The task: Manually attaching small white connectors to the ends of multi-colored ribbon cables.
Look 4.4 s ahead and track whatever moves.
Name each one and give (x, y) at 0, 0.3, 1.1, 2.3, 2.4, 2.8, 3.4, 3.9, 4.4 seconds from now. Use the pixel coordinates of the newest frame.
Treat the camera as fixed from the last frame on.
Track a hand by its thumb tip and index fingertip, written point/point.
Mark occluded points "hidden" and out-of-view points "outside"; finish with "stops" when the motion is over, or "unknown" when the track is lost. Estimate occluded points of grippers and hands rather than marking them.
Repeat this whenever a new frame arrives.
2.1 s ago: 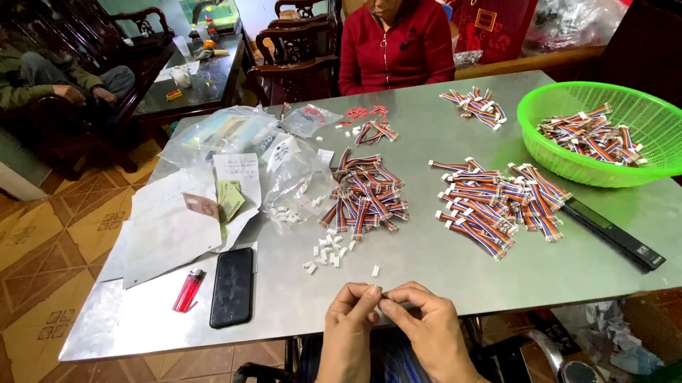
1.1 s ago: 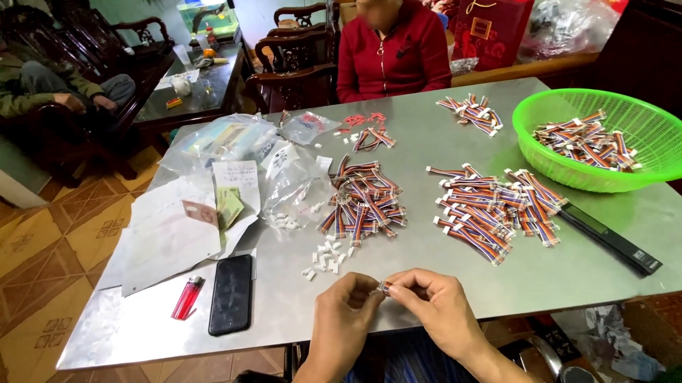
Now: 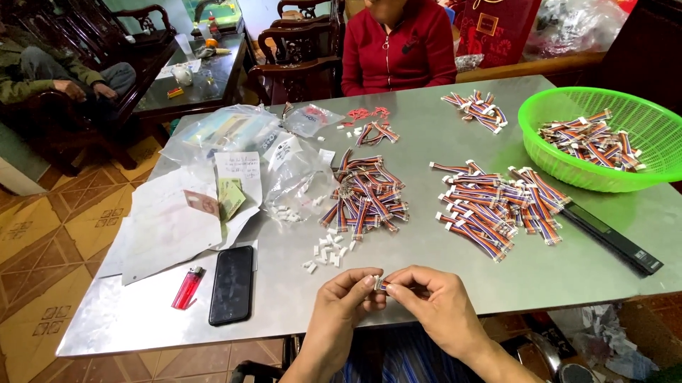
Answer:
multi-colored ribbon cable: (392, 287) (392, 288) (394, 293) (390, 293) (388, 293) (386, 292) (383, 296) (388, 293) (455, 253)
small white connector: (378, 283) (378, 283) (381, 290) (379, 291) (377, 290) (375, 289) hidden hidden (432, 251)
left hand: (374, 278)/(382, 274) (375, 278)/(383, 276) (378, 290)/(384, 282) (377, 290)/(383, 285) (377, 289)/(382, 286) (373, 288)/(380, 284) (379, 283)/(382, 297) (378, 282)/(379, 296) (368, 229)/(349, 226)
right hand: (388, 287)/(383, 295) (388, 289)/(384, 295) (391, 293)/(394, 304) (384, 296)/(385, 301) (382, 294)/(381, 299) (380, 294)/(376, 299) (381, 292)/(386, 308) (380, 291)/(382, 303) (440, 247)/(440, 252)

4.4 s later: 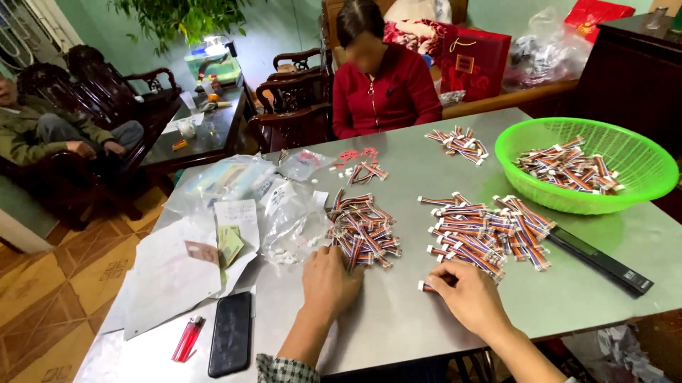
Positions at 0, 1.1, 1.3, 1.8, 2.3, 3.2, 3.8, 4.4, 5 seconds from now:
multi-colored ribbon cable: (443, 285) (458, 281) stops
small white connector: (422, 285) (432, 273) stops
multi-colored ribbon cable: hidden (381, 301) (380, 310) (381, 340) (379, 369) (370, 339) (397, 308) (381, 319) (382, 323)
left hand: (361, 267)/(342, 265) (379, 322)/(361, 296) (381, 334)/(361, 304) (383, 362)/(367, 320) (372, 339)/(367, 342) (368, 326)/(368, 336) (365, 294)/(368, 287) (361, 313)/(369, 306) (364, 315)/(374, 309)
right hand: (430, 280)/(431, 285) (373, 322)/(374, 328) (371, 329)/(373, 335) (372, 326)/(378, 336) (368, 349)/(374, 361) (372, 335)/(370, 345) (387, 308)/(387, 316) (380, 321)/(375, 328) (378, 323)/(377, 334)

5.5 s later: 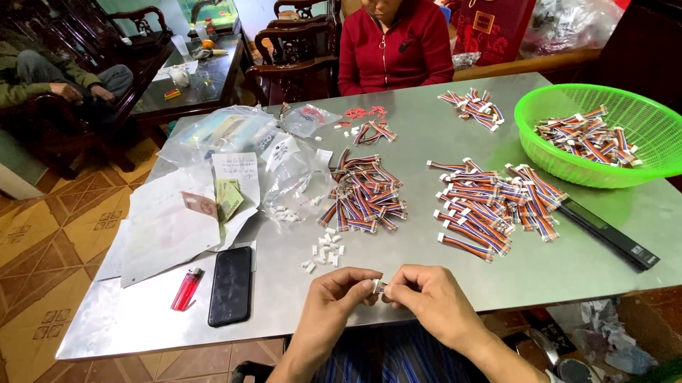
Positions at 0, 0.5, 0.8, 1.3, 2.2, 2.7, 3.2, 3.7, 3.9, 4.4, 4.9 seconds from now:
multi-colored ribbon cable: (390, 289) (390, 291) (388, 290) (387, 292) (380, 292) (386, 288) (456, 245) (460, 253) stops
small white connector: (377, 286) (376, 288) (376, 288) (376, 289) hidden hidden (437, 242) stops
multi-colored ribbon cable: hidden hidden hidden hidden hidden hidden (363, 202) (371, 225) (393, 252) (394, 288) (389, 323)
left hand: (372, 284)/(381, 277) (373, 290)/(380, 281) (374, 289)/(381, 285) (375, 288)/(383, 284) (373, 283)/(376, 298) (380, 281)/(381, 293) (362, 214)/(354, 215) (370, 234)/(368, 241) (389, 276)/(390, 279) (391, 310)/(389, 311) (382, 298)/(381, 300)
right hand: (387, 289)/(391, 304) (382, 292)/(386, 302) (380, 290)/(385, 302) (379, 292)/(378, 299) (375, 292)/(379, 306) (383, 288)/(385, 298) (439, 250)/(444, 242) (415, 248)/(411, 244) (382, 271)/(379, 274) (386, 287)/(393, 293) (376, 310)/(386, 321)

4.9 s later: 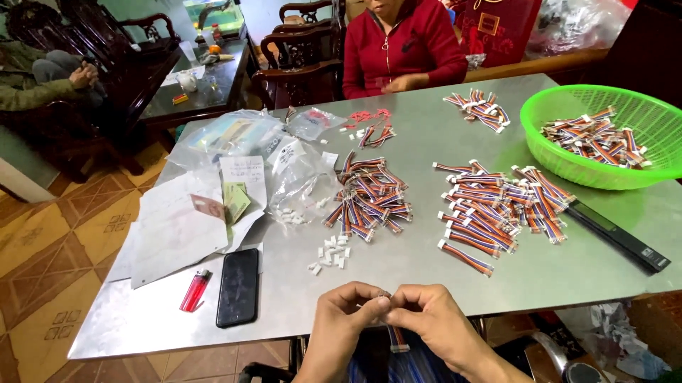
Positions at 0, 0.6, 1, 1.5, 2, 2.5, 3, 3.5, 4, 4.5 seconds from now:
multi-colored ribbon cable: (394, 326) (381, 303) (400, 285) (392, 288) (395, 283) (393, 291) (395, 291) (393, 291) (394, 291) (397, 297)
small white connector: hidden hidden (316, 271) (376, 288) (377, 283) (378, 285) (380, 288) (378, 287) (379, 288) (384, 294)
left hand: (388, 301)/(386, 302) (376, 292)/(372, 306) (325, 274)/(311, 273) (373, 294)/(374, 294) (371, 280)/(371, 279) (372, 280)/(382, 274) (377, 283)/(382, 279) (374, 281)/(379, 278) (376, 283)/(381, 280) (380, 296)/(385, 286)
right hand: (382, 313)/(391, 324) (380, 302)/(377, 308) (396, 286)/(395, 296) (388, 287)/(384, 294) (395, 284)/(390, 291) (390, 290)/(390, 303) (391, 291)/(393, 303) (391, 291)/(389, 301) (392, 292)/(391, 301) (393, 296)/(398, 310)

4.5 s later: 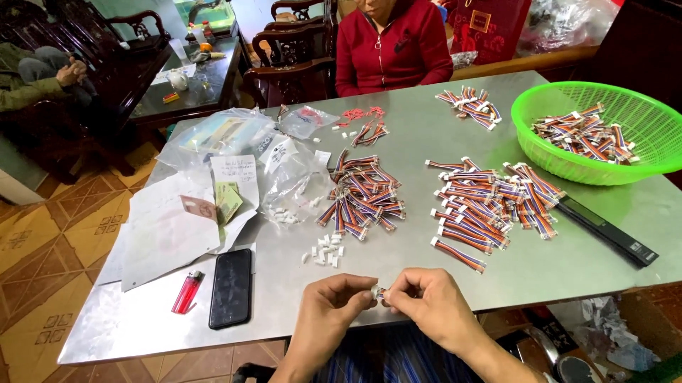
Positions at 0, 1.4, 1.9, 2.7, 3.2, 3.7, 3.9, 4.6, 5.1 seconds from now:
multi-colored ribbon cable: (389, 295) (389, 297) (387, 296) (380, 296) (381, 294) (453, 241) (456, 242) (452, 252) (448, 261)
small white connector: (376, 292) (375, 295) (375, 294) (374, 292) (407, 260) (434, 235) (434, 235) (429, 240) (426, 244)
multi-colored ribbon cable: hidden hidden hidden hidden hidden hidden hidden (382, 249) (392, 271)
left hand: (373, 294)/(377, 283) (373, 293)/(378, 288) (371, 293)/(379, 285) (371, 285)/(375, 300) (376, 283)/(375, 296) (356, 240)/(372, 229) (352, 214)/(354, 221) (373, 265)/(361, 256) (389, 296)/(376, 276)
right hand: (386, 294)/(390, 307) (381, 303)/(387, 307) (379, 300)/(384, 310) (376, 296)/(378, 309) (377, 293)/(381, 305) (441, 241)/(442, 247) (441, 241)/(443, 250) (400, 259)/(397, 253) (383, 285)/(387, 292)

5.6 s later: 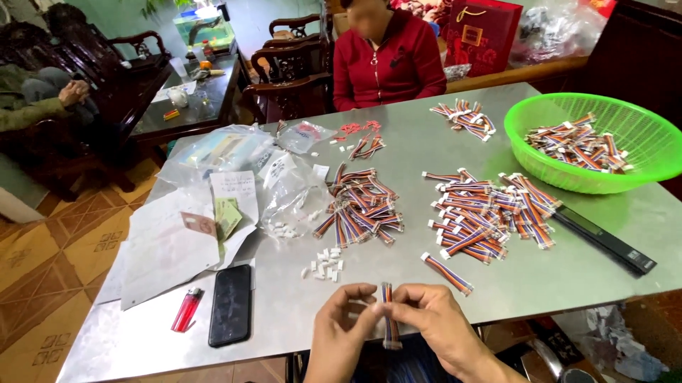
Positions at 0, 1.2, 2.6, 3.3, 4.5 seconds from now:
multi-colored ribbon cable: (390, 316) (395, 293) (389, 301) (392, 308) (391, 307)
left hand: (382, 304)/(376, 292) (330, 282)/(315, 266) (371, 294)/(375, 290) (376, 306)/(381, 297) (376, 306)/(381, 300)
right hand: (379, 306)/(393, 319) (391, 296)/(389, 301) (386, 301)/(383, 313) (391, 308)/(396, 324) (385, 310)/(385, 318)

